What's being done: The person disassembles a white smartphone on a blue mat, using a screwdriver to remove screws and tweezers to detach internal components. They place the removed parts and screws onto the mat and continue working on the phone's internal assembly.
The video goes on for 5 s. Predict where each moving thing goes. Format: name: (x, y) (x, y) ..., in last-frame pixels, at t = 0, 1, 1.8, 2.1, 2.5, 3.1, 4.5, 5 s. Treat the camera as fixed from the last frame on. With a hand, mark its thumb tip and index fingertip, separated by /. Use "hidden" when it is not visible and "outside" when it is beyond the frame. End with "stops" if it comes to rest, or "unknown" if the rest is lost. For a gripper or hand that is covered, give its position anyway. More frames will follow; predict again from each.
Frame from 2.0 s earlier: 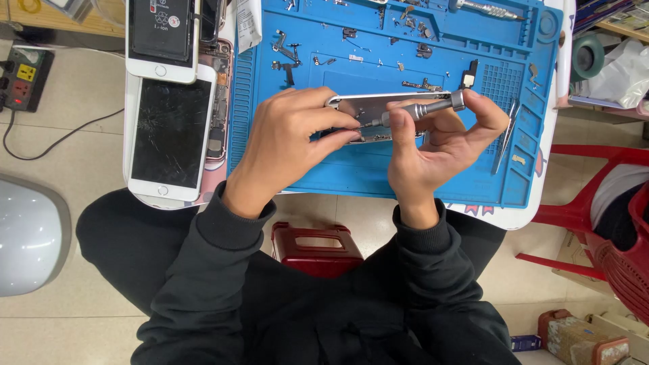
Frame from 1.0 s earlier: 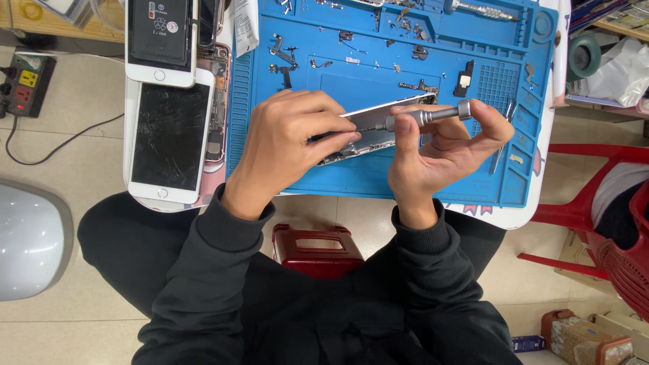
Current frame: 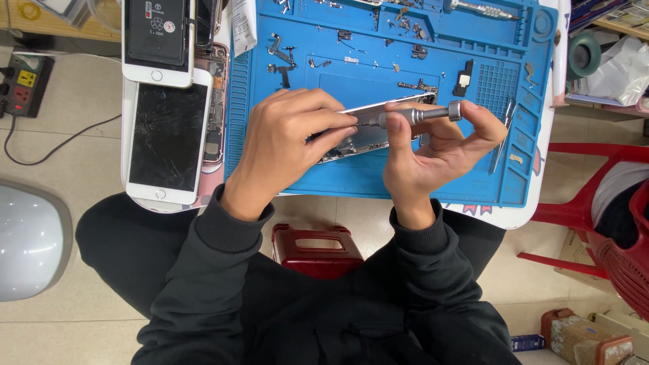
silver phone housing: (376, 127) (376, 127) (377, 127) (377, 121) (373, 122) (378, 120) (374, 112) (374, 118)
silver screwdriver with grey grip: (414, 118) (415, 118) (415, 118) (422, 120) (396, 127) (365, 127) (380, 121) (389, 118)
left hand: (355, 126)/(352, 126) (356, 125)/(353, 124) (356, 128)/(354, 123) (345, 122)/(356, 108) (318, 136)/(343, 101) (314, 135)/(335, 106) (321, 137)/(331, 103) (336, 138)/(336, 131)
right hand: (395, 110)/(456, 111) (396, 111)/(457, 112) (396, 111)/(457, 112) (406, 117)/(462, 116) (375, 125)/(435, 118) (339, 133)/(382, 126) (362, 117)/(418, 111) (374, 112)/(429, 105)

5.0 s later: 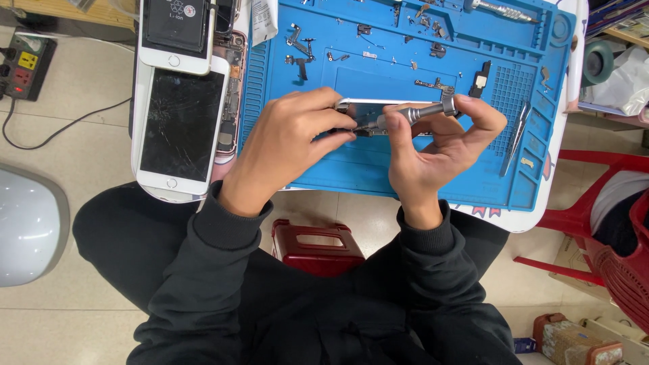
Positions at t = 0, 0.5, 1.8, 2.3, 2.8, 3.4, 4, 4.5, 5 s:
silver screwdriver with grey grip: (411, 116) (412, 116) (387, 110) (386, 111) (386, 110) (383, 115) (412, 114) stops
left hand: (353, 134)/(353, 127) (354, 133)/(351, 129) (331, 129)/(339, 108) (333, 129)/(341, 109) (332, 129)/(342, 109) (332, 133)/(353, 84) (350, 137)/(353, 122) stops
right hand: (395, 108)/(454, 103) (394, 109)/(454, 106) (370, 108)/(417, 99) (368, 109)/(418, 99) (367, 108)/(415, 100) (365, 114)/(405, 104) (404, 108)/(453, 103) (398, 107)/(451, 104) (397, 108)/(449, 104)

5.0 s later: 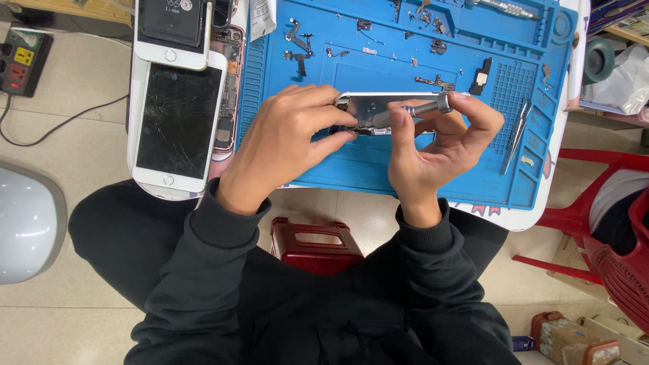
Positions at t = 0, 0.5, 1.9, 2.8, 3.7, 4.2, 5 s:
right hand: (397, 105)/(450, 101) (411, 109)/(462, 111) (397, 107)/(448, 105) stops

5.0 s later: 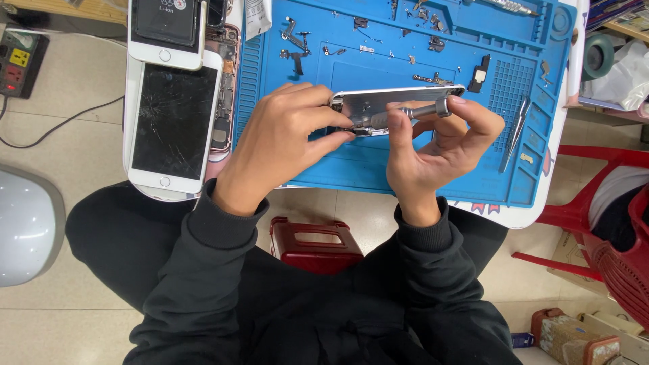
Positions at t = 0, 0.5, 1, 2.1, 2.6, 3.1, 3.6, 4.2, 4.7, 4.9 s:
silver phone housing: (392, 108) (392, 110) (395, 113) (396, 112) (391, 111) (389, 108) (386, 123) (381, 116) (372, 111) (371, 114)
silver screwdriver with grey grip: (407, 114) (404, 113) (387, 111) (391, 113) (405, 115) (491, 110) (608, 8) (516, 23) stops
left hand: (351, 134)/(347, 126) (326, 122)/(351, 116) (329, 126)/(329, 122) (325, 127)/(331, 128) (353, 131)/(345, 128) (347, 126)/(347, 121) (352, 137)/(347, 136) (343, 125)/(344, 117) (335, 121)/(333, 114) (333, 120)/(333, 112)
right hand: (398, 107)/(450, 106) (394, 109)/(445, 105) (371, 110)/(414, 103) (377, 111)/(423, 103) (392, 109)/(445, 108) (496, 98)/(543, 73) outside (550, 43)/(543, 46) (550, 126)/(527, 129) (548, 127)/(532, 127)

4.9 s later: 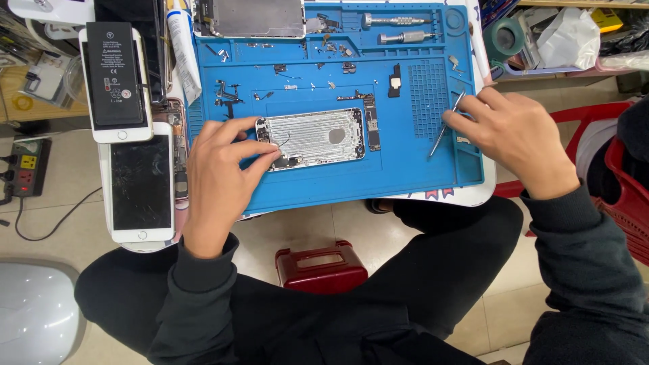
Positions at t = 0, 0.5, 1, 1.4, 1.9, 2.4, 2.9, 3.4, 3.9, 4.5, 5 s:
curved metal tweezers: (446, 124) (457, 119) (367, 135) (361, 152) (353, 159) (351, 163) (353, 161) (358, 156) (360, 146) (367, 139) (350, 150)
left hand: (276, 152)/(274, 145) (273, 149)/(273, 150) (302, 136)/(304, 141) (299, 134)/(302, 136) (299, 136)/(302, 139) (300, 137)/(301, 138) (300, 138)/(302, 140) (301, 139)/(308, 140) (300, 142)/(301, 129) (293, 177)/(281, 112) (274, 165)/(274, 141)
right hand: (470, 112)/(455, 115) (441, 127)/(439, 116) (349, 138)/(353, 135) (343, 147)/(344, 148) (330, 153)/(329, 154) (329, 154)/(329, 159) (330, 154)/(330, 159) (335, 149)/(334, 153) (342, 144)/(340, 144) (352, 141)/(349, 137) (335, 151)/(330, 150)

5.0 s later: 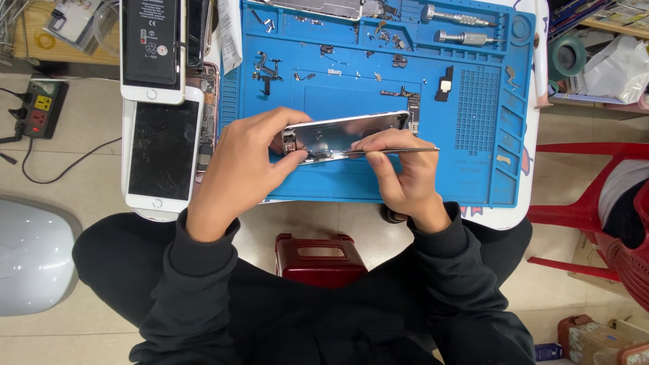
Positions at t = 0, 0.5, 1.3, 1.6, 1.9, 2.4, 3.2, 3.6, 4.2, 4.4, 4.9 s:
silver phone housing: (345, 138) (357, 122) (360, 126) (360, 125) (361, 125) (361, 125) (361, 124) (361, 123) (359, 118) stops
curved metal tweezers: (390, 151) (370, 146) (361, 149) (360, 149) (361, 149) (360, 150) (361, 150) (372, 154) (523, 113) (513, 108) (494, 98)
left hand: (305, 153)/(310, 128) (317, 143)/(324, 118) (309, 144)/(320, 130) (310, 145)/(320, 129) (309, 144)/(320, 130) (309, 144)/(320, 131) (309, 144)/(320, 131) (311, 142)/(320, 129) (310, 141)/(321, 109) (310, 139)/(321, 109) (311, 136)/(313, 114)
right hand: (373, 150)/(367, 147) (352, 148)/(345, 145) (345, 148)/(340, 145) (344, 149)/(339, 145) (343, 149)/(339, 144) (343, 149)/(340, 146) (344, 149)/(341, 145) (356, 153)/(350, 149) (515, 102)/(509, 88) (505, 113)/(506, 84) (493, 119)/(497, 93)

